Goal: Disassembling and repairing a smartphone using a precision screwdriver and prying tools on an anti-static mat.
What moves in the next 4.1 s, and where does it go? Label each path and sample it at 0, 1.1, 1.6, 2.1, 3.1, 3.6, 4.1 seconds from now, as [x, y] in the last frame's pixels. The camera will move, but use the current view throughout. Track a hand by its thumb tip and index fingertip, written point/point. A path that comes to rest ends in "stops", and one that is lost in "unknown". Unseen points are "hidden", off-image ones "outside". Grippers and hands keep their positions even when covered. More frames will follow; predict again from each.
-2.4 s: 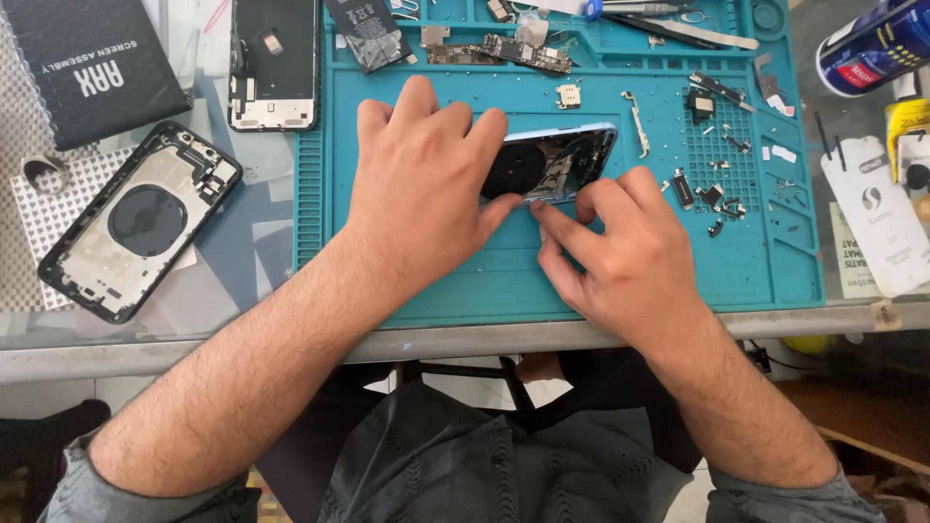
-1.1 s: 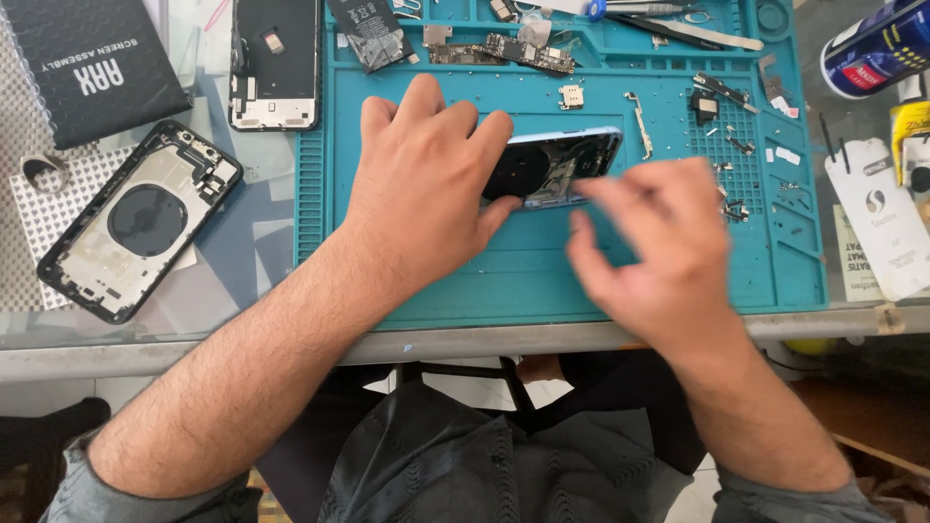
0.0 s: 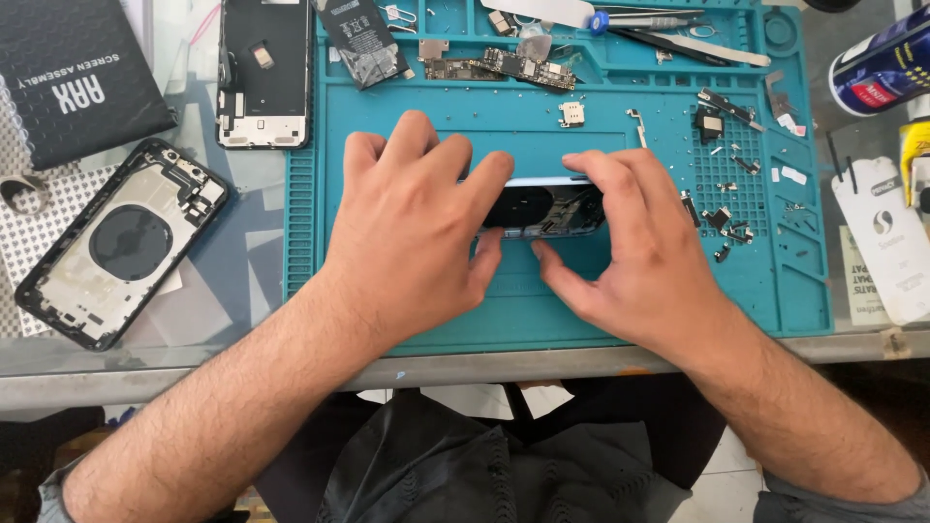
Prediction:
precision screwdriver with blue cap: [642, 22] [642, 22] [642, 22] [642, 22] [832, 70] [719, 227] [712, 229]
left hand: [489, 234]/[477, 191] [522, 235]/[469, 200] [520, 243]/[463, 200] [522, 246]/[459, 209] stops
right hand: [541, 240]/[569, 163] [575, 238]/[568, 164] [579, 236]/[569, 166] [727, 120]/[734, 40] [801, 58]/outside [684, 234]/[773, 176] [657, 251]/[768, 181]

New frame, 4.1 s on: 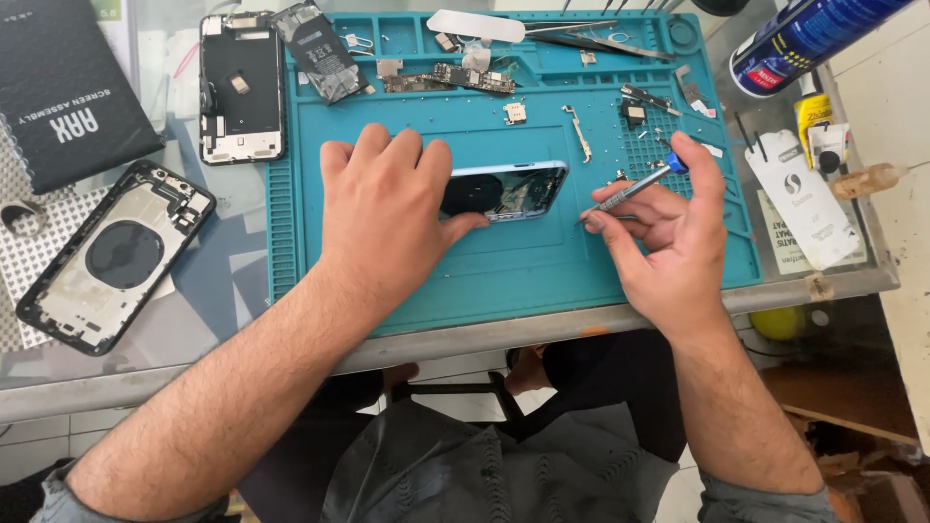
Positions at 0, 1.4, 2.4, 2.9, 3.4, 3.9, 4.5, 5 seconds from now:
precision screwdriver with blue cap: [634, 189] [641, 189] [566, 194] [539, 186] [529, 186] [526, 185] [519, 184] [514, 186]
right hand: [598, 219]/[671, 144] [609, 214]/[682, 148] [544, 217]/[602, 150] [521, 209]/[561, 141] [506, 206]/[540, 147] [504, 203]/[542, 146] [498, 200]/[535, 144] [505, 202]/[523, 147]

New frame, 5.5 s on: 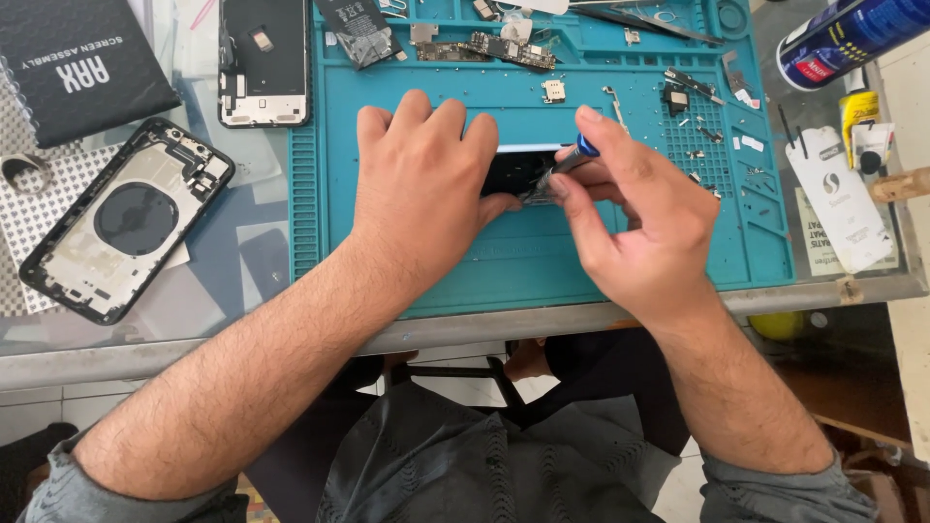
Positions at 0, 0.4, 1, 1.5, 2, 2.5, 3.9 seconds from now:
precision screwdriver with blue cap: [561, 166] [557, 160] [557, 160] [556, 165] [556, 160] [551, 169] [693, 188]
right hand: [562, 174]/[586, 121] [554, 161]/[575, 115] [571, 153]/[573, 104] [561, 154]/[577, 113] [574, 142]/[574, 98] [555, 150]/[574, 113] [647, 210]/[760, 148]

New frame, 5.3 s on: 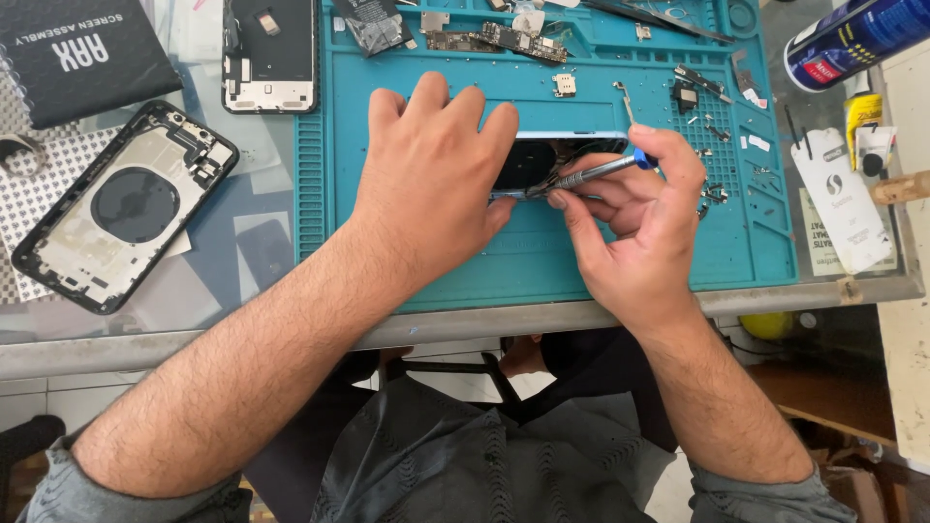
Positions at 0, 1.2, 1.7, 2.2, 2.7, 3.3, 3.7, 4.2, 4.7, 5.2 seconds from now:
precision screwdriver with blue cap: [593, 173] [712, 199] [716, 199] [711, 194] [703, 186] [701, 175] [732, 173] [699, 180] [707, 212] [698, 224]
right hand: [560, 197]/[629, 142] [670, 217]/[769, 170] [672, 217]/[774, 171] [672, 210]/[775, 163] [668, 208]/[761, 149] [661, 196]/[670, 175] [678, 191]/[698, 175] [655, 198]/[671, 178] [661, 229]/[677, 207] [654, 242]/[668, 220]

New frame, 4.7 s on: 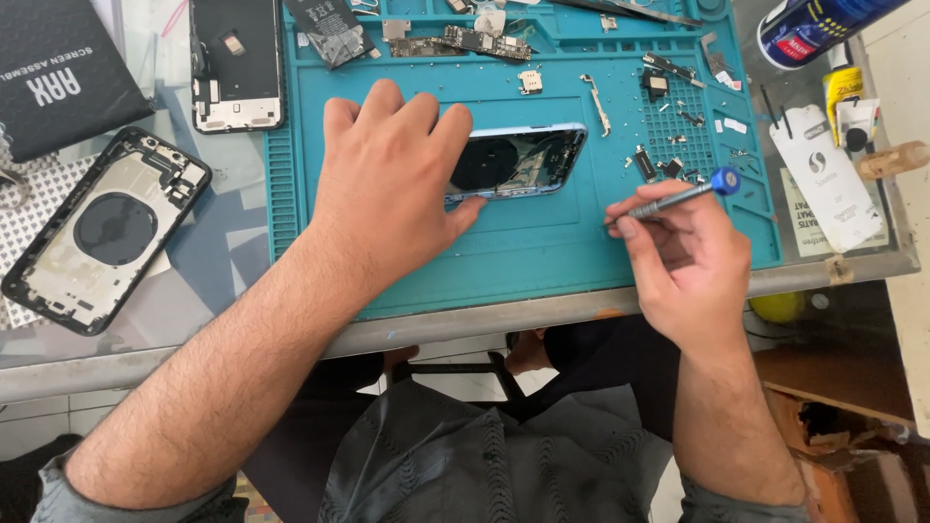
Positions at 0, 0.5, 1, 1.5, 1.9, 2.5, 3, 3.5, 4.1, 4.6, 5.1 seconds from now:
light blue phone housing: [507, 161] [507, 161] [508, 161] [508, 162] [504, 163] [494, 159] [492, 161] stops
precision screwdriver with blue cap: [670, 200] [663, 213] [667, 211] [701, 192] [591, 147] [534, 158] [529, 156] [525, 155] [516, 153] stops
right hand: [626, 221]/[640, 197] [621, 234]/[633, 212] [624, 232]/[636, 210] [642, 214]/[662, 185] [552, 185]/[668, 80] [512, 186]/[562, 110] [505, 184]/[557, 107] [506, 187]/[547, 109] [493, 183]/[534, 102] [491, 164]/[519, 101] [512, 156]/[526, 100]

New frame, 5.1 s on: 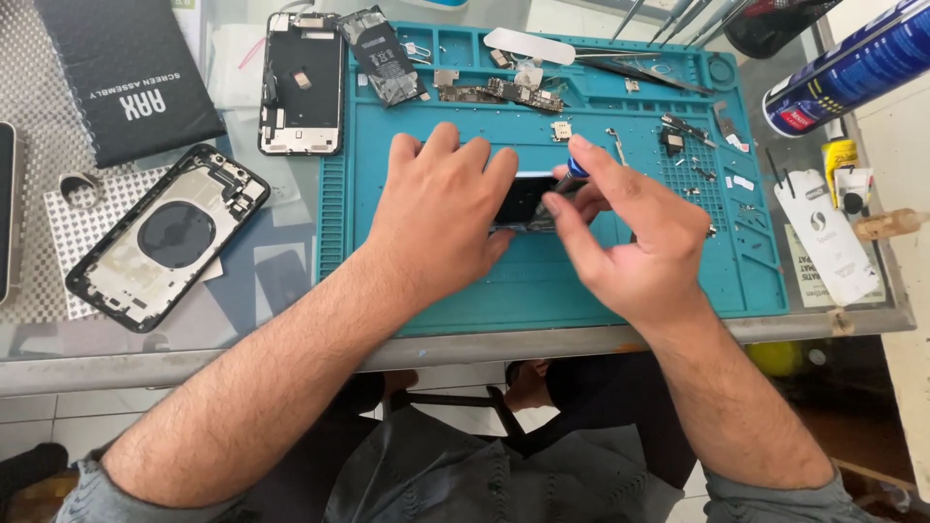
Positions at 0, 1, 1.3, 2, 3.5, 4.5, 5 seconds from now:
right hand: [554, 194]/[576, 148] [559, 179]/[567, 135] [551, 178]/[576, 139] stops

